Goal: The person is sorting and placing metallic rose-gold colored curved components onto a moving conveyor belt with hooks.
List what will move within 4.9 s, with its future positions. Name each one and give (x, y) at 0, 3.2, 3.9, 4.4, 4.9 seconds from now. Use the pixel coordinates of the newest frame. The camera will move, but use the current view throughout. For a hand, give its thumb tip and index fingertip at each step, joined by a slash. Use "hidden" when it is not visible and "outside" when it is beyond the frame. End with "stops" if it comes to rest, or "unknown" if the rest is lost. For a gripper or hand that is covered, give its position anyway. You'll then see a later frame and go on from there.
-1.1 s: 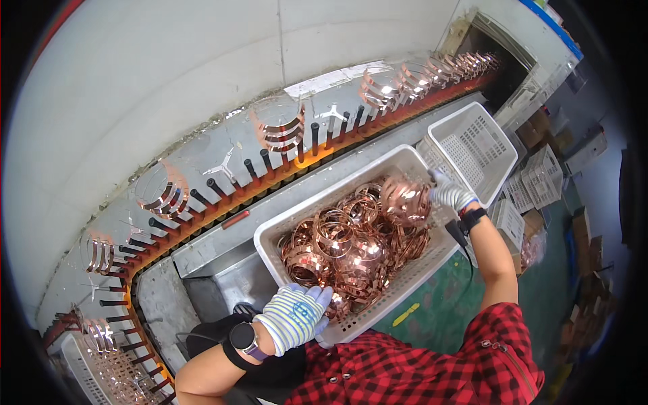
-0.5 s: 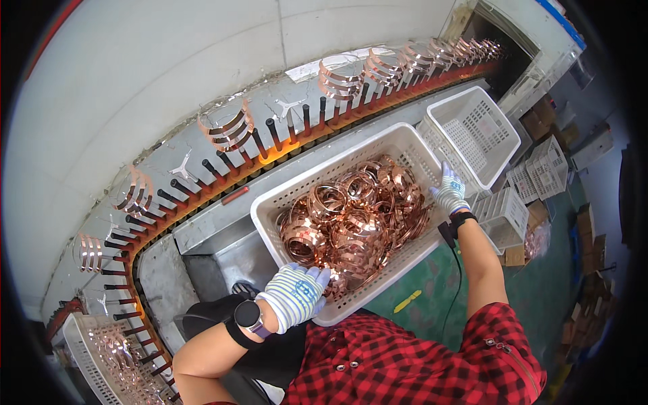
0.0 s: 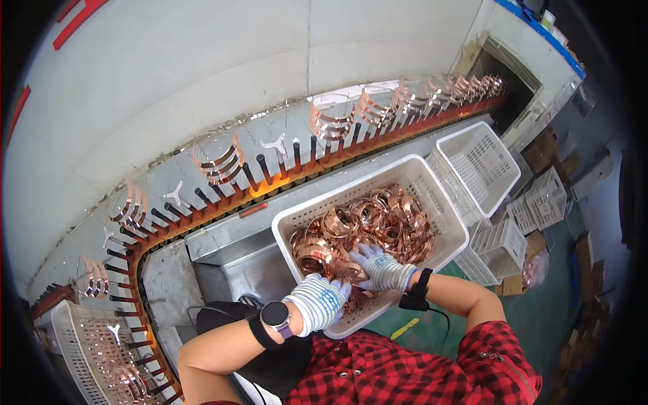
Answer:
bunch of rose-gold curved bands: hidden (403, 89) (425, 94) (431, 96) (424, 172)
left hand: (340, 311)/(344, 285) (368, 240)/(363, 220) (363, 236)/(356, 217) (363, 238)/(356, 217) (400, 235)/(396, 215)
right hand: (364, 287)/(355, 251) (415, 82)/(418, 73) (433, 87)/(424, 90) (447, 95)/(447, 81) (444, 167)/(452, 153)

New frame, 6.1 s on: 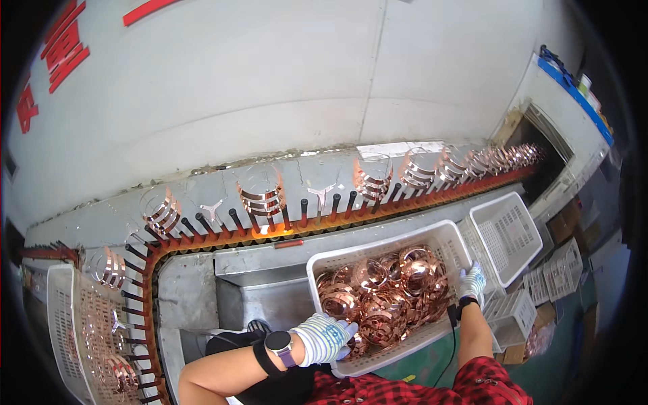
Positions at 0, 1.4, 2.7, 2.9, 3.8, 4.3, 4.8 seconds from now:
bunch of rose-gold curved bands: hidden (451, 124) (490, 112) (509, 119) hidden hidden hidden
left hand: (346, 349)/(352, 324) (413, 263)/(408, 248) (447, 263)/(445, 237) (462, 257)/(458, 233) (474, 220)/(466, 212) (474, 201)/(463, 192) (506, 181)/(494, 170)
right hand: (464, 271)/(475, 261) (461, 119)/(456, 115) (495, 104)/(495, 94) (511, 115)/(510, 116) (472, 132)/(468, 110) (442, 157)/(432, 148) (438, 155)/(429, 155)

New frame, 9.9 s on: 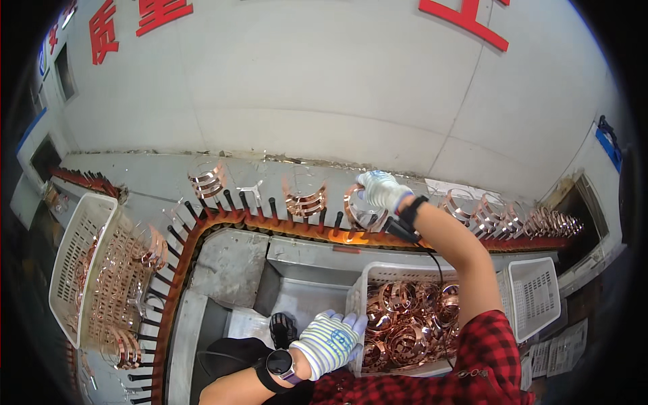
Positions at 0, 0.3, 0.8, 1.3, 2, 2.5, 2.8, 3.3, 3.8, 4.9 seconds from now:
bunch of rose-gold curved bands: (362, 206) (449, 169) (418, 203) (480, 198) hidden hidden hidden hidden hidden hidden
left hand: (359, 344)/(360, 319) (361, 344)/(361, 318) (360, 345)/(360, 318) (363, 329)/(360, 323) (378, 310)/(373, 301) (384, 318)/(374, 307) (386, 320)/(375, 306) (383, 333)/(373, 325) (388, 336)/(374, 331) (373, 204)/(348, 211)
right hand: (368, 197)/(364, 190) (453, 149)/(448, 147) (426, 196)/(424, 192) (472, 178)/(468, 164) (389, 202)/(381, 190) (411, 257)/(405, 247) (384, 257)/(380, 251) (382, 246)/(382, 247) (379, 245)/(381, 244) (389, 268)/(392, 265)

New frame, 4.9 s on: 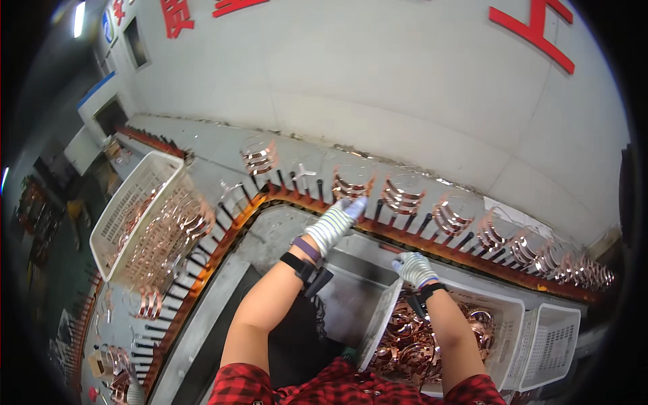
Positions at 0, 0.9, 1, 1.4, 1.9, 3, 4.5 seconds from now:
bunch of rose-gold curved bands: (352, 186) (448, 218) (435, 214) (424, 206) (472, 246) hidden hidden
left hand: (365, 198)/(354, 203) (436, 198)/(440, 184) (423, 193)/(428, 187) (419, 184)/(416, 187) (459, 216)/(469, 199) (477, 252)/(486, 242) (460, 212)/(471, 184)
right hand: (393, 263)/(400, 261) (409, 260)/(415, 253) (434, 266)/(440, 256) (490, 284)/(492, 285) (490, 279)/(491, 285) (491, 279)/(492, 285) (495, 278)/(496, 283)

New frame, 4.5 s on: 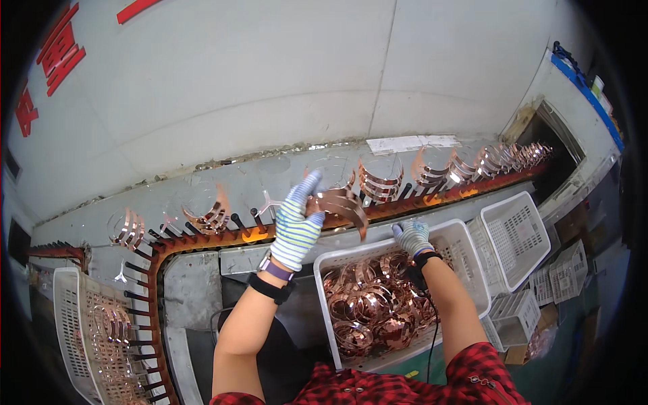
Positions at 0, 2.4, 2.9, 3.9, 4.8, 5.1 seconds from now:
bunch of rose-gold curved bands: hidden (310, 194) (319, 210) hidden hidden hidden
left hand: (317, 206)/(316, 176) (286, 174)/(299, 168) (296, 202)/(297, 172) (307, 242)/(287, 212) (106, 284)/(111, 278) (99, 299)/(107, 288)
right hand: (395, 226)/(399, 228) (398, 228)/(402, 230) (398, 226)/(402, 228) (342, 175)/(338, 154) (325, 240)/(315, 202) (341, 249)/(332, 228)

